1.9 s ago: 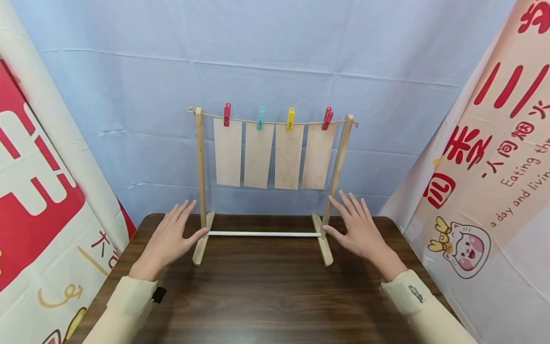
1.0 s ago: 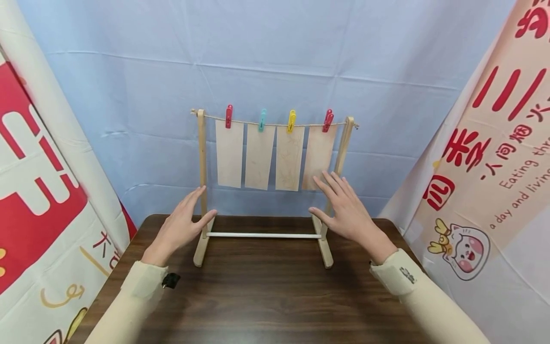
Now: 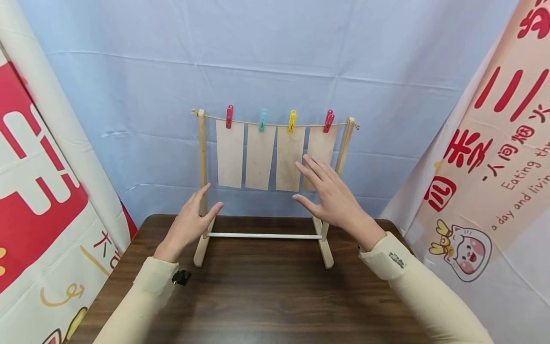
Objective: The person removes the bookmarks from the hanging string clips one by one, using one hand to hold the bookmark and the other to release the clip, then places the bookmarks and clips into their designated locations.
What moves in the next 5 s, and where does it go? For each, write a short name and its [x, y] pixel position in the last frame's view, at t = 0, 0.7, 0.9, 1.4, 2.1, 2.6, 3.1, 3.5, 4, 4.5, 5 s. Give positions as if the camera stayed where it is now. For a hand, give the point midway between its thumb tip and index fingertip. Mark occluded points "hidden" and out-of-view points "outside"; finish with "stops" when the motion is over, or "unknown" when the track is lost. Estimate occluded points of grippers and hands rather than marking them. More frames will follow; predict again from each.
left hand: [222, 193] [223, 187] [225, 186] [225, 184] [226, 181] [229, 180] [229, 179] [229, 180] [229, 181] stops
right hand: [302, 181] [282, 160] [278, 157] [269, 149] unknown

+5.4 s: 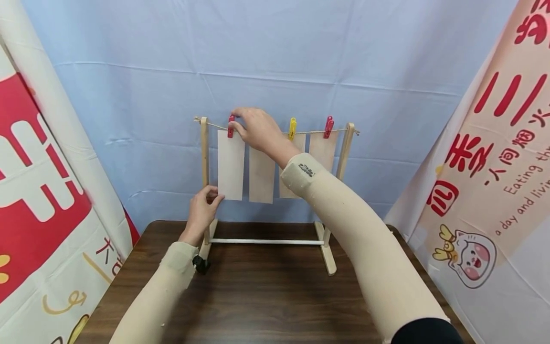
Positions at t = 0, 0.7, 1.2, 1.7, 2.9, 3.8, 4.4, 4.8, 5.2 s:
pale wooden bookmark: [231, 165] [229, 163] [228, 164] [227, 166] [221, 173] [215, 185] [212, 194] [207, 199] [203, 206]
red clothespin: [231, 126] [231, 128] [232, 129] [232, 126] [236, 136] [255, 165] [268, 179] [280, 190] [293, 200]
left hand: [229, 193] [227, 193] [225, 193] [224, 194] [220, 202] [215, 215] [211, 225] [207, 229] [203, 236]
right hand: [236, 120] [236, 128] [238, 128] [239, 127] [244, 138] [262, 165] [274, 181] [286, 190] [298, 199]

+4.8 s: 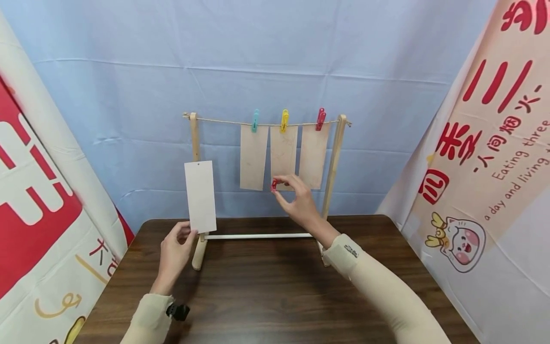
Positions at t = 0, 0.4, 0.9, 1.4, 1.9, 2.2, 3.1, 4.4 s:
pale wooden bookmark: [200, 197] [196, 203] [192, 210] [186, 216] [181, 221] [178, 225] [173, 234] [175, 248]
red clothespin: [274, 184] [287, 194] [302, 205] [313, 215] [323, 227] [330, 233] [341, 241] [347, 250]
left hand: [202, 227] [198, 234] [193, 240] [187, 246] [181, 252] [177, 257] [170, 262] [168, 273]
right hand: [280, 185] [292, 194] [307, 206] [317, 216] [327, 228] [333, 234] [345, 241] [351, 248]

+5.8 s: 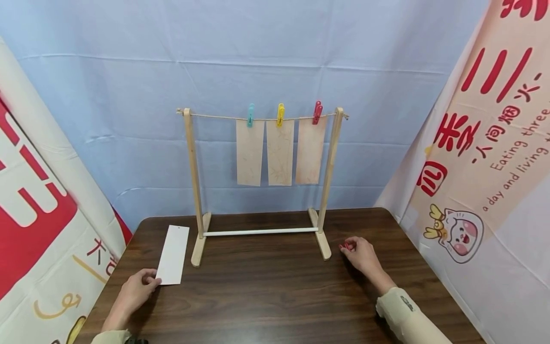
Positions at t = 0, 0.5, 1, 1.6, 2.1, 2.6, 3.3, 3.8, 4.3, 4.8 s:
left hand: [165, 275] [163, 276] [162, 277] [162, 277] [162, 277] [162, 275] [168, 262] [175, 253] [186, 245] [194, 237]
right hand: [350, 246] [349, 247] [348, 248] [348, 248] [347, 248] [349, 243] [345, 235] [340, 230] [335, 225] [330, 221]

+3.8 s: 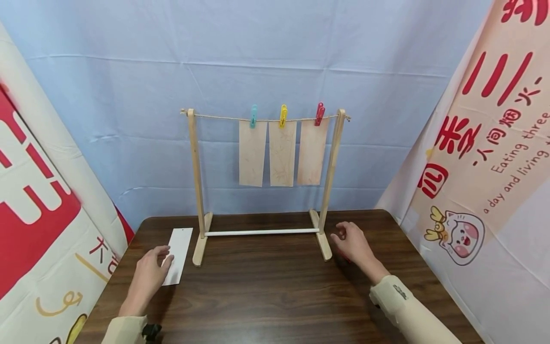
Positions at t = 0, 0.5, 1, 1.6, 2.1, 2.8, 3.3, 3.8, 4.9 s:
left hand: [177, 253] [188, 244] [196, 237] [203, 231] [206, 229] [214, 222] [219, 218] [224, 214] [233, 205]
right hand: [341, 231] [336, 226] [331, 222] [326, 215] [322, 210] [315, 201] [310, 195] [307, 191] [298, 179]

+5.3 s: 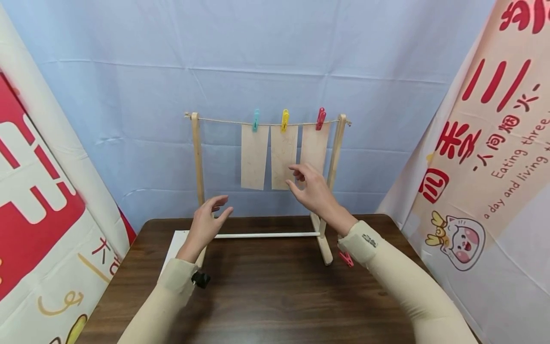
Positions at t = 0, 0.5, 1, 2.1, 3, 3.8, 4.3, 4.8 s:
left hand: [238, 203] [243, 196] [245, 191] [247, 185] stops
right hand: [294, 176] [292, 167] [287, 162] [276, 144] [270, 129] [265, 118] [263, 114] [261, 114]

